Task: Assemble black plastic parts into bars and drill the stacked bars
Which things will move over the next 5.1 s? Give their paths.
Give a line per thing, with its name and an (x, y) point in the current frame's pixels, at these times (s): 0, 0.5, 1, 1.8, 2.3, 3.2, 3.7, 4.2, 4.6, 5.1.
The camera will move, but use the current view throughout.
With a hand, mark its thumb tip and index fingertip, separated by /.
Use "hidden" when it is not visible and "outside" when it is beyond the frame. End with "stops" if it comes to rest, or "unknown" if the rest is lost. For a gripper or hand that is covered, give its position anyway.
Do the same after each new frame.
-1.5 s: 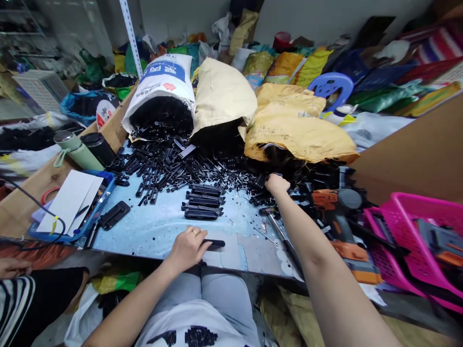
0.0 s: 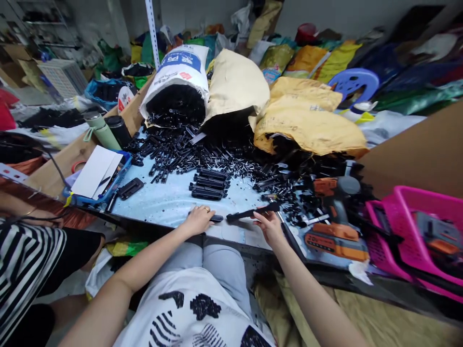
long black plastic strip: (253, 212) (259, 231) (246, 236) (233, 233) (232, 226) (230, 225) (230, 222) (236, 223) (237, 228) (237, 228)
left hand: (214, 223)/(216, 216) (219, 218)/(223, 202) (218, 205)/(216, 186) (224, 239)/(219, 218) (223, 232)/(220, 210) (223, 232)/(219, 209) (222, 227)/(218, 211) (223, 228)/(221, 215) (228, 178)/(229, 173) (222, 161)/(224, 162)
right hand: (254, 214)/(259, 209) (272, 244)/(273, 237) (244, 238)/(246, 234) (229, 235)/(233, 232) (229, 229)/(233, 227) (226, 226)/(232, 224) (228, 223)/(232, 222) (231, 225)/(232, 223) (262, 138)/(268, 124) (241, 163)/(241, 162)

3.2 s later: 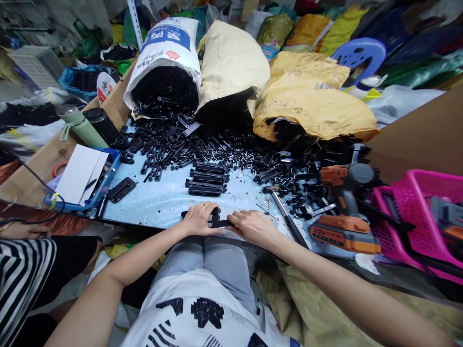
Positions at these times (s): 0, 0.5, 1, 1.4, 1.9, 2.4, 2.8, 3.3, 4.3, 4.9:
black plastic bar housing: (201, 213) (200, 214) (204, 215) (207, 215) (207, 215) (207, 215) (207, 215) (204, 214) (205, 213) (225, 301)
long black plastic strip: (231, 224) (231, 220) (237, 220) (239, 225) (239, 225) (239, 225) (239, 225) (239, 225) (233, 223) (261, 300)
left hand: (224, 232)/(219, 207) (223, 227)/(218, 210) (224, 227)/(221, 212) (226, 172)/(227, 166) (219, 152)/(222, 153) (180, 208)/(183, 206) (180, 214)/(185, 211) (181, 216)/(185, 214) (185, 216)/(194, 210) (218, 290)/(225, 284)
right hand: (228, 226)/(234, 223) (229, 223)/(233, 221) (232, 224)/(234, 221) (265, 124)/(271, 107) (240, 153)/(240, 152) (220, 155)/(220, 147) (231, 200)/(234, 197) (229, 215)/(228, 214) (224, 223)/(219, 213) (275, 313)/(249, 285)

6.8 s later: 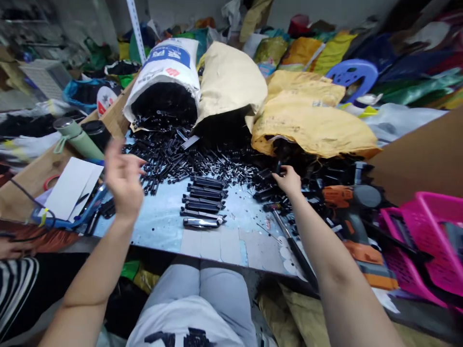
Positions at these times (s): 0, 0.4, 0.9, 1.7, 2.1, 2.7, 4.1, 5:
black plastic bar housing: hidden hidden hidden (228, 219) (228, 255) (223, 240) (208, 243) (200, 242)
short black plastic lever: hidden hidden hidden (161, 191) (199, 242) (216, 244) hidden hidden
long black plastic strip: hidden hidden hidden hidden hidden hidden (253, 189) (238, 265)
left hand: (135, 170)/(135, 154) (218, 238)/(212, 214) (217, 228)/(212, 205) (169, 193)/(167, 188) (201, 245)/(205, 233) (214, 249)/(218, 232) (206, 244)/(206, 244) (223, 270)/(217, 242)
right hand: (275, 178)/(284, 170) (203, 191)/(207, 180) (200, 158)/(202, 155) (219, 222)/(214, 206) (222, 244)/(218, 229) (223, 248)/(219, 228) (264, 195)/(268, 190) (233, 265)/(235, 259)

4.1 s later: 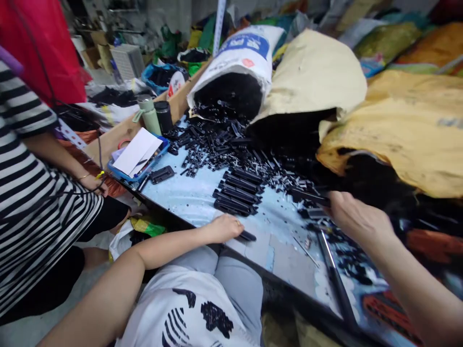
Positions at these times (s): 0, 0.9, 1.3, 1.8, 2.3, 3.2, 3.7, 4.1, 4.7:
black plastic bar housing: (239, 232) (231, 228) (231, 228) (230, 228) (234, 231) (245, 233) stops
long black plastic strip: (311, 197) (291, 267) (293, 266) (294, 257) (291, 259) (283, 260) stops
left hand: (237, 232)/(237, 232) (250, 259)/(250, 234) (250, 256)/(252, 233) (250, 246)/(250, 231) (258, 258)/(257, 239) (234, 171)/(232, 169) (228, 215)/(228, 212) (230, 222)/(235, 221) (232, 224)/(237, 221)
right hand: (323, 208)/(329, 204) (262, 259)/(265, 256) (263, 258)/(268, 257) (267, 252)/(270, 248) (267, 255)/(272, 253) (296, 188)/(297, 186) (279, 220)/(279, 216) (274, 245)/(266, 243) (220, 129)/(213, 117)

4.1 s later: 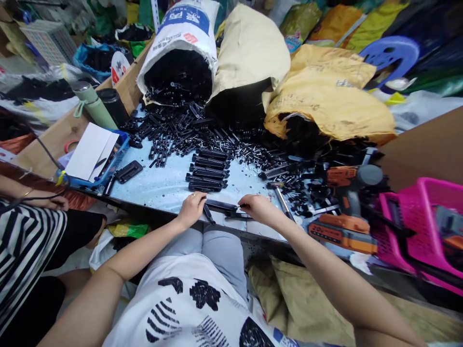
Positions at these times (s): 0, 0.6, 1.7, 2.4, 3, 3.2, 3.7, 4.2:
black plastic bar housing: (221, 205) (221, 206) (207, 207) (207, 205) (205, 204) (204, 205) (222, 208) (212, 210)
left hand: (205, 199)/(208, 196) (207, 199)/(210, 196) (213, 213)/(204, 217) (211, 211)/(204, 216) (207, 210)/(201, 214) (205, 209)/(199, 214) (216, 217)/(220, 207) (219, 204)/(208, 205)
right hand: (243, 207)/(238, 207) (164, 102)/(158, 93) (212, 201)/(205, 191) (209, 196)/(203, 192) (212, 203)/(204, 191) (212, 204)/(203, 193) (236, 229)/(246, 215) (233, 222)/(244, 220)

